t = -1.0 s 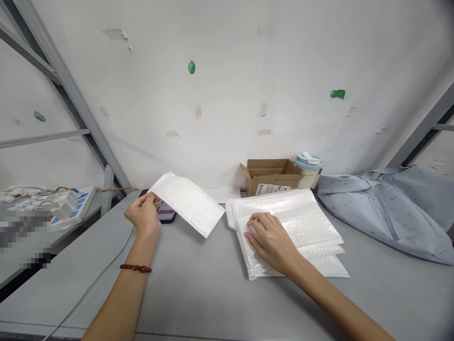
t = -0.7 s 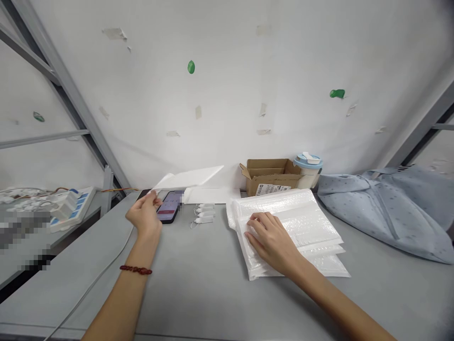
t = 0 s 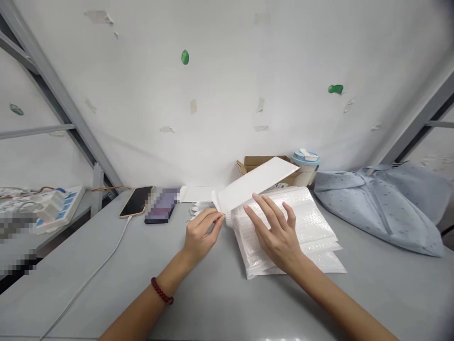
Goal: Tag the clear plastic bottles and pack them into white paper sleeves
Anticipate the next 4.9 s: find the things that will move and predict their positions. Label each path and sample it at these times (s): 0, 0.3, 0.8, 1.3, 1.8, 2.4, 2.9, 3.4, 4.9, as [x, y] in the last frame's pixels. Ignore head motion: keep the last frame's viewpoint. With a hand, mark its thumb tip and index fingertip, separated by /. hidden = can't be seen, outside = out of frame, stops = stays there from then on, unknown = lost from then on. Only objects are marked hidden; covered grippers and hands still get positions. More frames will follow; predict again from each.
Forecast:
white padded sleeve: [257, 184] [259, 191] [271, 209] [277, 230] [281, 223] stops
small clear plastic bottle: [198, 219] [198, 219] [198, 219] [198, 219] [204, 217] [211, 216] [228, 226] hidden hidden
small clear plastic bottle: [199, 210] [199, 210] [199, 210] [199, 210] [199, 210] [199, 210] [199, 210] [199, 210] [208, 213]
left hand: [220, 218]/[226, 218] [223, 226]/[230, 226] [211, 206]/[217, 214] [229, 237]/[231, 241] [214, 214]/[214, 222] [204, 223]/[204, 225] [224, 226]/[227, 227] [233, 231]/[240, 232] [202, 214]/[200, 219]
right hand: [262, 219]/[245, 208] [267, 218]/[250, 202] [263, 221]/[245, 210] [247, 247]/[232, 218] [252, 231]/[248, 206] [249, 232]/[247, 208] [251, 232]/[246, 212] [253, 233]/[245, 215] [253, 228]/[250, 208]

